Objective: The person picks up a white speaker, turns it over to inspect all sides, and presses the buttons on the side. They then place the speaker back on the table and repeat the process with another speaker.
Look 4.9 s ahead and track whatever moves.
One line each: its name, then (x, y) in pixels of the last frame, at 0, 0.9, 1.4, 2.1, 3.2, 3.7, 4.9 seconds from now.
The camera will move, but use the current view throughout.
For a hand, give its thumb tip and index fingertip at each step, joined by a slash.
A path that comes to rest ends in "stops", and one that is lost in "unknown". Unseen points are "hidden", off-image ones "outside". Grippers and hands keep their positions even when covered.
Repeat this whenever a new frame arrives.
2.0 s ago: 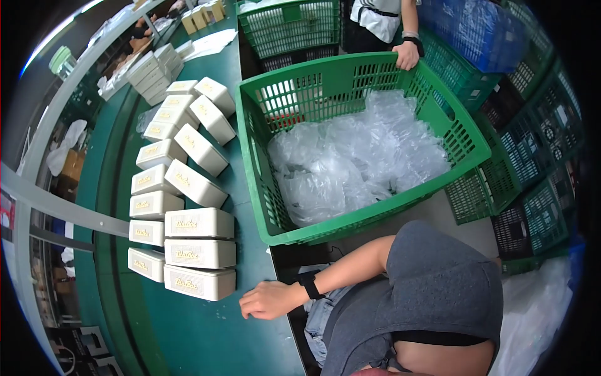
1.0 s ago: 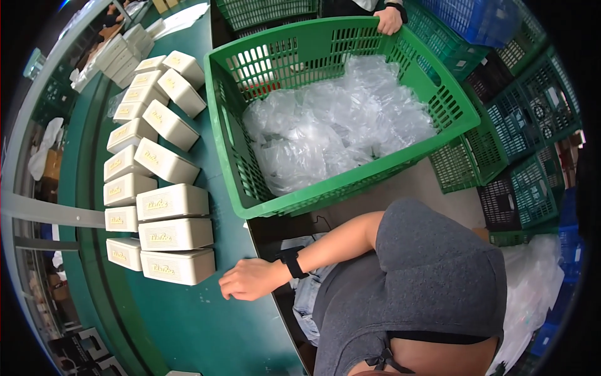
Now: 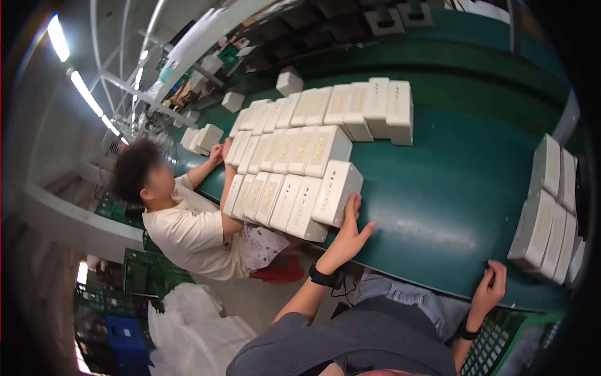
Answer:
left hand: (367, 222)/(349, 195) (258, 234)/(265, 219) (258, 236)/(259, 226) (175, 297)/(177, 294) (329, 208)/(326, 180) (340, 211)/(337, 184) (199, 252)/(190, 220)
right hand: (492, 269)/(490, 264) (492, 272)/(489, 267) (493, 259)/(489, 254) (457, 255)/(452, 252) (476, 282)/(474, 274) (389, 242)/(382, 237) (433, 297)/(431, 288)

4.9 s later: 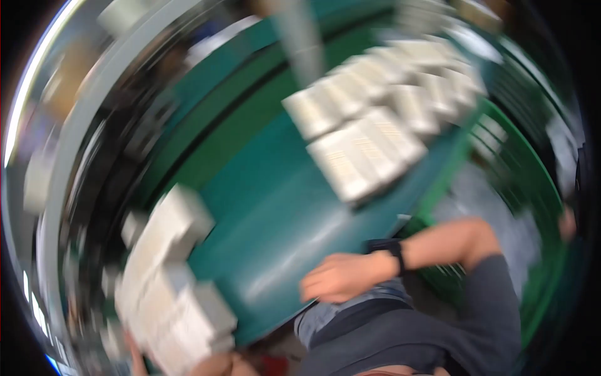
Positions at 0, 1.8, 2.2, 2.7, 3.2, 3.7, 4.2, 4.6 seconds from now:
white speaker with gold logo: (133, 228) hidden (128, 160) (231, 267) (297, 277) (297, 269) (294, 263) (290, 264)
left hand: outside (128, 199)/(118, 198) (108, 190)/(97, 165) (192, 286)/(202, 259) (271, 294)/(257, 265) (269, 285)/(256, 262) (278, 275)/(251, 256) (269, 274)/(245, 259)
right hand: (322, 298)/(310, 298) (304, 280)/(306, 274) (305, 278)/(302, 274) (293, 265)/(288, 268) (299, 227)/(292, 250) (302, 236)/(296, 242) (304, 249)/(299, 239) (309, 270)/(298, 238)

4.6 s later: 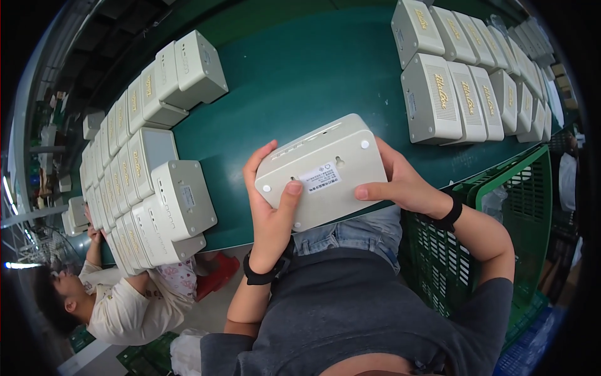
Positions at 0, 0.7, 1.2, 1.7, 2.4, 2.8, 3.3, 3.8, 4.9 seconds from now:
white speaker with gold logo: (322, 174) (329, 164) (325, 175) (311, 174) (320, 174) (318, 178) (346, 190) (323, 195) (342, 228)
left hand: (299, 179)/(268, 146) (278, 198)/(260, 135) (297, 185)/(304, 148) (247, 184)/(275, 144) (246, 232)/(239, 140) (273, 234)/(255, 162) (339, 234)/(311, 161) (238, 177)/(287, 152) (266, 165)/(313, 156)
right hand: (357, 193)/(345, 145) (358, 205)/(357, 137) (361, 203)/(368, 176) (350, 218)/(358, 168) (368, 200)/(359, 125) (364, 210)/(360, 129) (361, 217)/(361, 145) (361, 240)/(350, 141) (366, 246)/(363, 135)

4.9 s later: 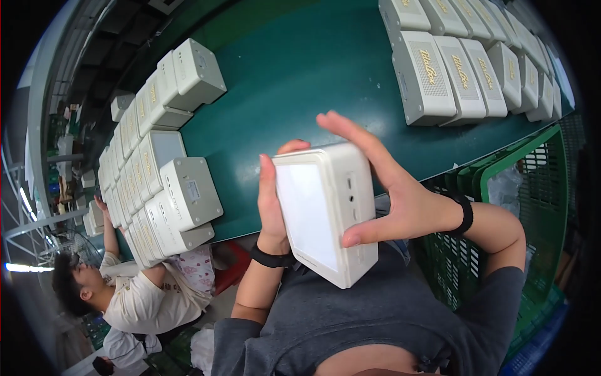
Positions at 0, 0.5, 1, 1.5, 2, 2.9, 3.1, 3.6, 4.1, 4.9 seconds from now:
white speaker with gold logo: (325, 212) (336, 215) (329, 203) (324, 194) (319, 193) (314, 196) (320, 201) (320, 211) stops
left hand: (255, 156)/(301, 145) (272, 164)/(317, 157) (253, 169)/(296, 152) unknown
right hand: (344, 230)/(334, 118) (343, 210)/(326, 144) (355, 223)/(331, 123) (358, 220)/(322, 139) (359, 219)/(320, 142) (359, 218)/(317, 140) (361, 209)/(325, 119) (358, 219)/(317, 147) (357, 221)/(317, 149) (357, 221)/(317, 156)

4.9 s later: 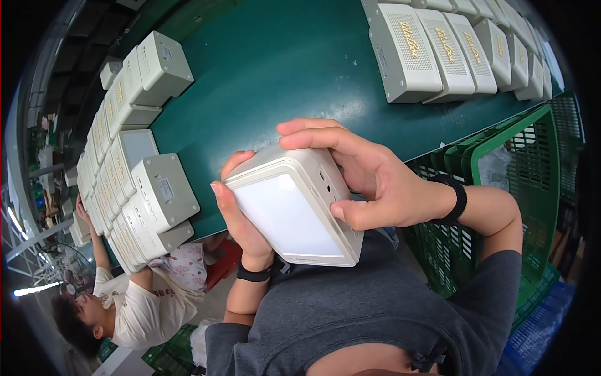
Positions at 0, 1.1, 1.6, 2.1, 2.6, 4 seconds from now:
white speaker with gold logo: (296, 204) (289, 167) (305, 221) (297, 188) (309, 121) hidden
left hand: (208, 187)/(249, 155) (224, 175)/(213, 136) (270, 287)/(212, 173) (204, 213)/(167, 145) (301, 236)/(221, 135) (322, 216)/(317, 160)
right hand: (337, 213)/(287, 142) (333, 127)/(300, 147) (328, 177)/(311, 199) (341, 179)/(315, 151) (368, 165)/(399, 81) unknown

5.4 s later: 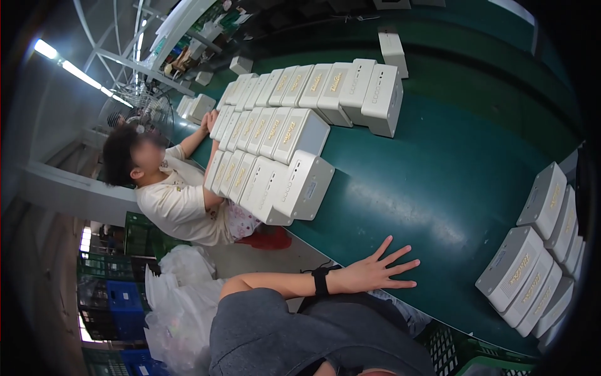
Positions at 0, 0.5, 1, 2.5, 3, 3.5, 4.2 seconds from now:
white speaker with gold logo: (393, 52) (393, 52) (393, 52) (393, 52) (393, 52) (393, 52) (435, 59)
left hand: (384, 277)/(418, 283) (391, 277)/(420, 281) (405, 272)/(427, 275) unknown

